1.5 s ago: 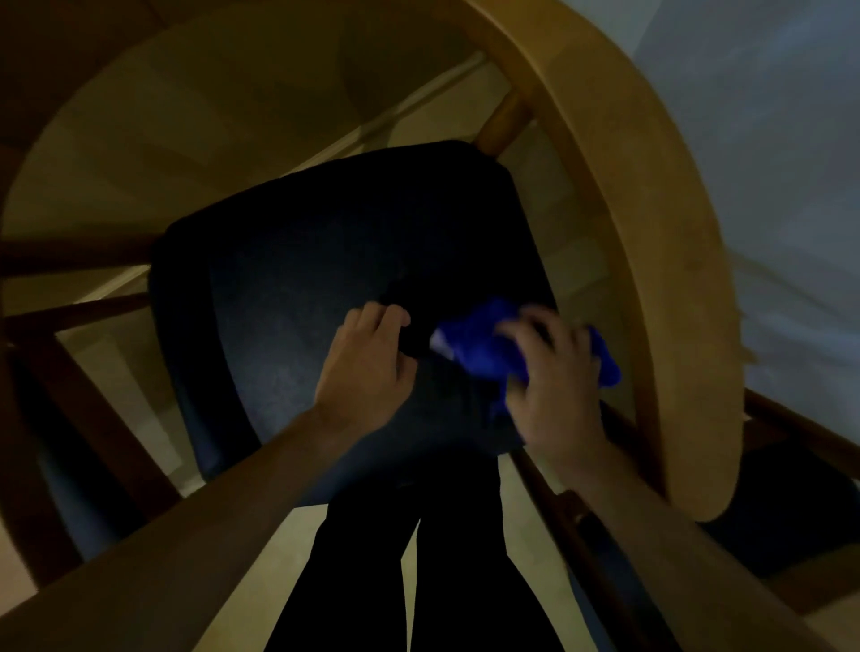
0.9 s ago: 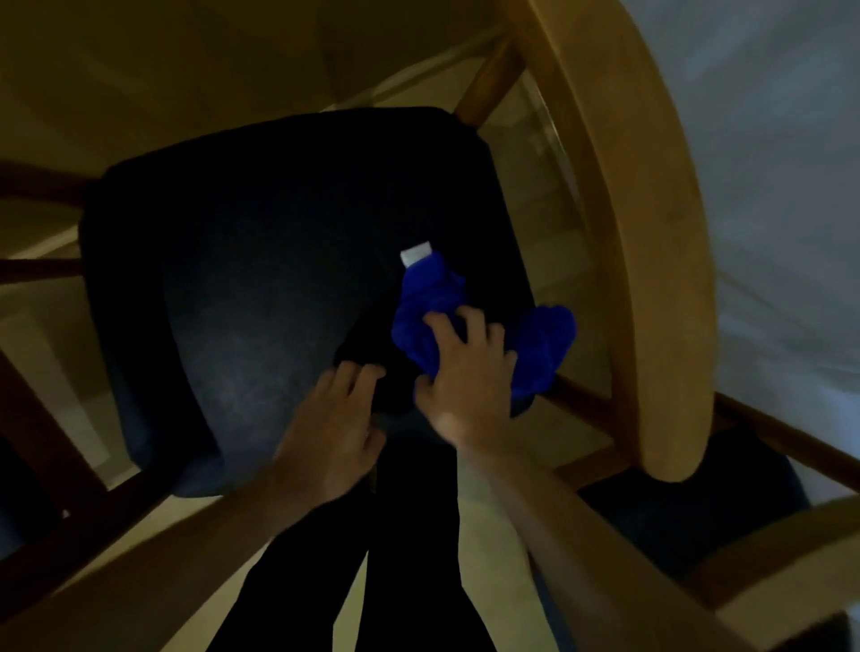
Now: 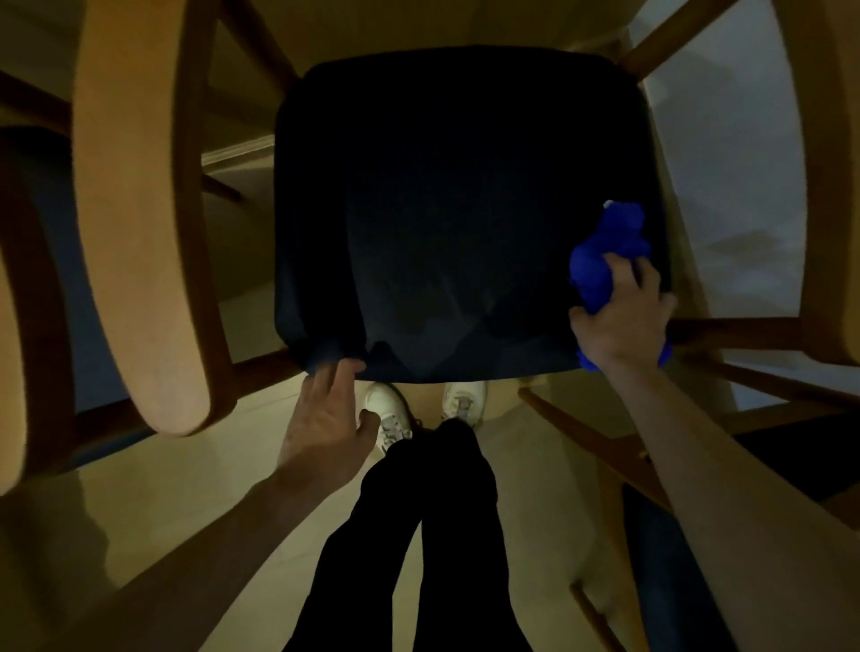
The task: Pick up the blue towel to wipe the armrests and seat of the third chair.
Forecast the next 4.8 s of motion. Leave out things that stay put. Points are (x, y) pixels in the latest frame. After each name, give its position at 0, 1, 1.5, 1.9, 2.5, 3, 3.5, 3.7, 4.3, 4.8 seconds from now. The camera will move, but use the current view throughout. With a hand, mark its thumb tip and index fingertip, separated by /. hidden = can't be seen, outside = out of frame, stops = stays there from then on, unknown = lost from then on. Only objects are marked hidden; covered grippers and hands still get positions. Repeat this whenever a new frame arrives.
blue towel: (613, 276) (609, 294) (360, 360) (334, 375) (606, 345) (442, 365) (263, 392) (370, 383) (606, 364) (315, 362)
left hand: (369, 410)/(361, 362) (414, 391)/(431, 342) (281, 473)/(296, 427) (255, 461)/(268, 422) (436, 398)/(448, 357) (327, 431)/(340, 397) (199, 474)/(212, 439) (278, 452)/(288, 417) (442, 389)/(455, 359) (248, 456)/(257, 426)
right hand: (572, 309)/(608, 255) (575, 316)/(639, 267) (348, 391)/(340, 347) (351, 412)/(344, 364) (561, 358)/(637, 337) (414, 391)/(443, 365) (271, 401)/(278, 369) (377, 387)/(391, 358) (583, 381)/(612, 351) (300, 389)/(318, 352)

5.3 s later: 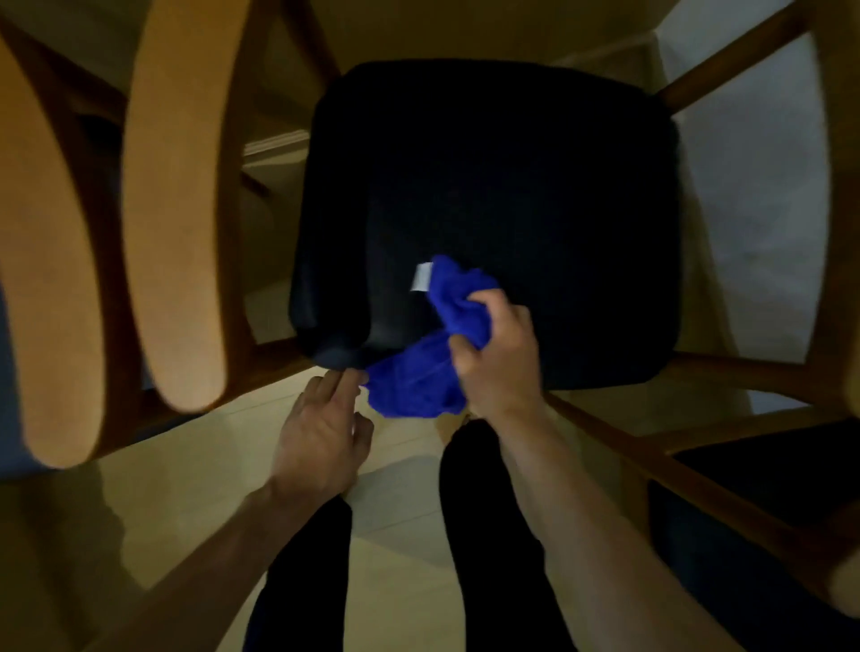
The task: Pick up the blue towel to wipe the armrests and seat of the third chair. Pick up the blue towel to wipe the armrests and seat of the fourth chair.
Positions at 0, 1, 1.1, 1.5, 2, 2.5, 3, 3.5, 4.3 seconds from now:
blue towel: (437, 343) (423, 329) (382, 334) (345, 324) (624, 309) (428, 267) (413, 315) (386, 438) hidden
left hand: (361, 419)/(365, 378) (347, 432)/(351, 397) (319, 434)/(320, 403) (304, 417)/(306, 387) (426, 346)/(432, 318) (359, 376)/(351, 344) (394, 386)/(372, 349) (373, 513)/(313, 448) unknown
right hand: (456, 335)/(466, 300) (383, 320)/(389, 272) (333, 334)/(337, 281) (357, 325)/(348, 276) (658, 284)/(686, 242) (373, 269)/(373, 217) (426, 351)/(376, 285) (398, 499)/(342, 337) unknown

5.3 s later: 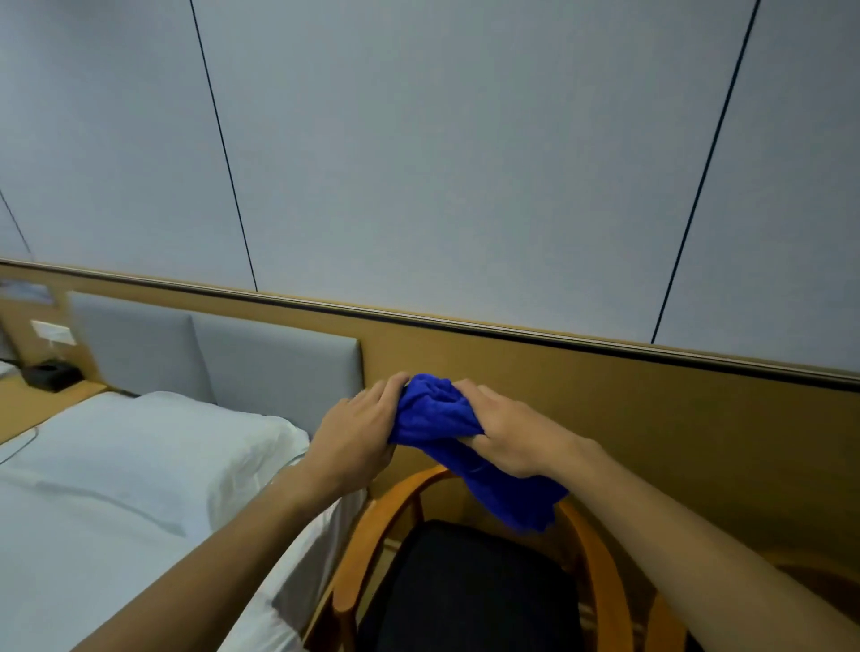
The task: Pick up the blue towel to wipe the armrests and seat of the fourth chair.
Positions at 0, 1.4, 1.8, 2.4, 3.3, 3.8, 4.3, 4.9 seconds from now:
blue towel: (450, 430) (370, 415) (376, 451) (353, 536) (363, 553) (358, 562) (365, 533) (404, 488)
left hand: (412, 430)/(414, 375) (353, 426)/(355, 419) (340, 461)/(334, 457) (332, 521)/(329, 528) (300, 611)/(312, 607) (293, 615)/(303, 607) (319, 559)/(320, 545) (327, 560)/(329, 545)
right hand: (451, 427)/(442, 391) (377, 382)/(374, 386) (393, 408)/(392, 411) (391, 530)/(394, 535) (337, 607)/(321, 595) (344, 621)/(328, 626) (366, 567)/(341, 551) (388, 529)/(376, 504)

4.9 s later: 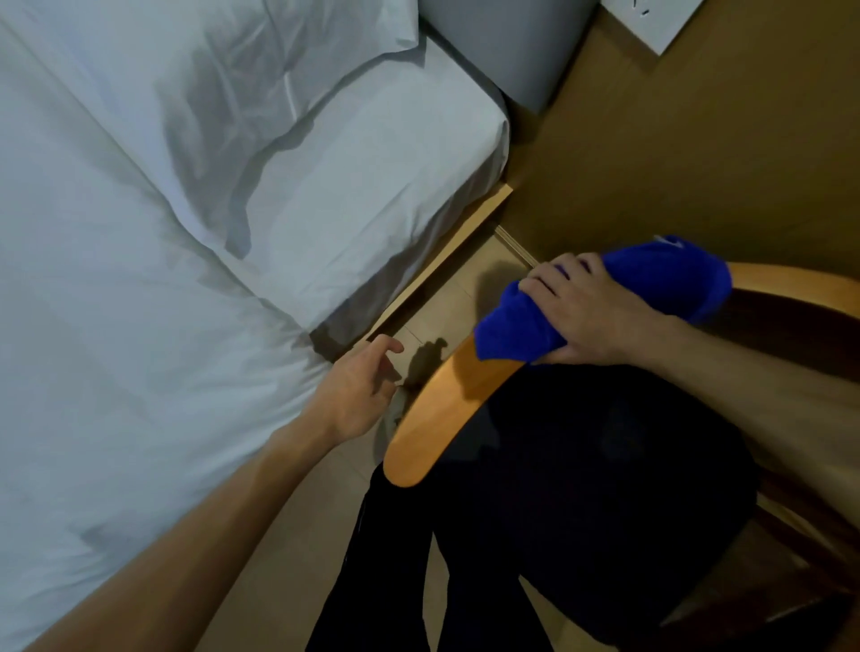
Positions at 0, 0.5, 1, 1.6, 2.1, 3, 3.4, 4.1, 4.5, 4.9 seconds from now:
blue towel: (605, 296) (503, 345) (561, 311) (746, 286) (730, 282) (596, 242) (668, 261) (744, 357) (735, 497) (718, 597)
wooden armchair with dark seat: (598, 470) (598, 470) (598, 470) (618, 464) (591, 465) (492, 430) (502, 435) (508, 443) stops
left hand: (396, 378)/(408, 347) (367, 370)/(388, 344) (454, 304)/(464, 282) (585, 347)/(572, 257) (554, 342)/(558, 273) (430, 301)/(418, 237) (438, 296)/(452, 212) (605, 367)/(648, 309) (657, 456)/(706, 409) (649, 544)/(703, 509)
right hand: (532, 363)/(525, 287) (459, 420)/(411, 379) (517, 375)/(481, 307) (677, 290)/(685, 263) (655, 293)/(666, 263) (525, 250)/(538, 223) (612, 253)/(637, 212) (729, 331)/(789, 325) (750, 464)/(798, 481) (721, 577)/(790, 624)

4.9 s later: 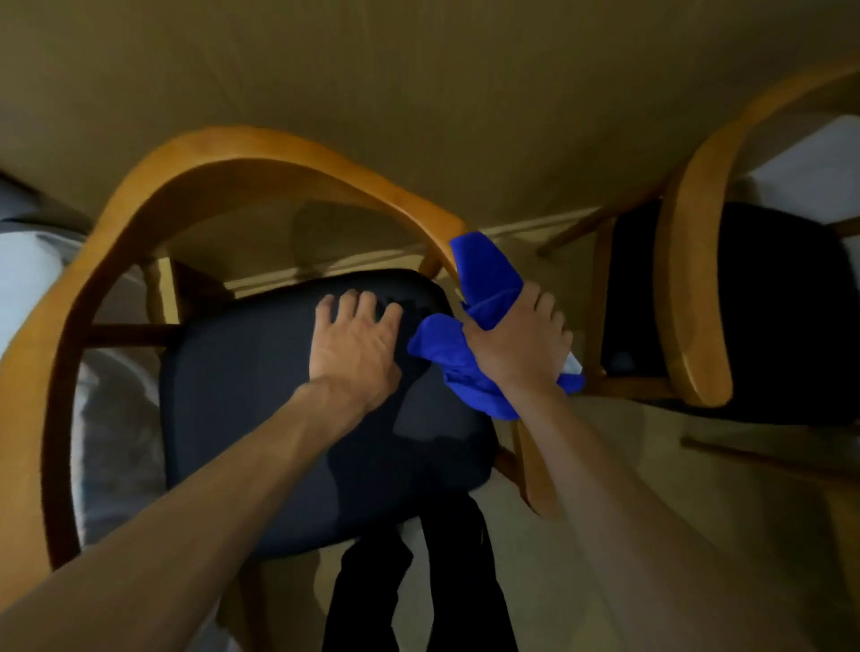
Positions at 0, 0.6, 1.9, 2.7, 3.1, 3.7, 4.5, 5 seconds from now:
blue towel: (484, 329) (521, 471) (527, 420) (480, 312) (426, 253) (243, 205) (74, 328) (35, 457)
left hand: (399, 359)/(396, 299) (448, 506)/(461, 442) (438, 441)/(429, 393) (359, 336)/(333, 303) (292, 334)/(255, 300) (174, 347)/(134, 316) (63, 588)/outside outside
right hand: (464, 318)/(528, 290) (506, 498)/(568, 450) (495, 387)/(559, 370) (398, 239)/(415, 214) (319, 213)/(339, 178) (172, 239)/(147, 198) (97, 442)/(7, 443) (63, 596)/(17, 620)

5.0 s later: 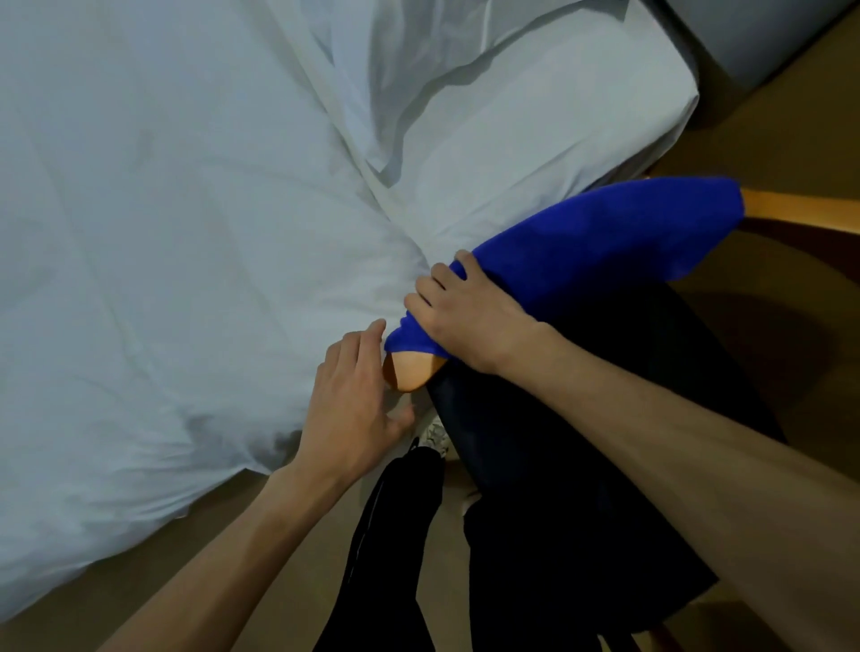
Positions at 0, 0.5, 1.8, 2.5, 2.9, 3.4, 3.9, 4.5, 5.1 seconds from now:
blue towel: (571, 255) (547, 265) outside outside outside outside outside outside (776, 498)
left hand: (415, 403)/(381, 322) (391, 421)/(351, 342) (731, 377)/(764, 300) outside outside outside outside (835, 538)/(825, 531) (793, 392)/(794, 386)
right hand: (448, 325)/(421, 298) (415, 350)/(381, 343) outside outside outside outside outside (781, 578)/(833, 553) (820, 589)/(846, 601)

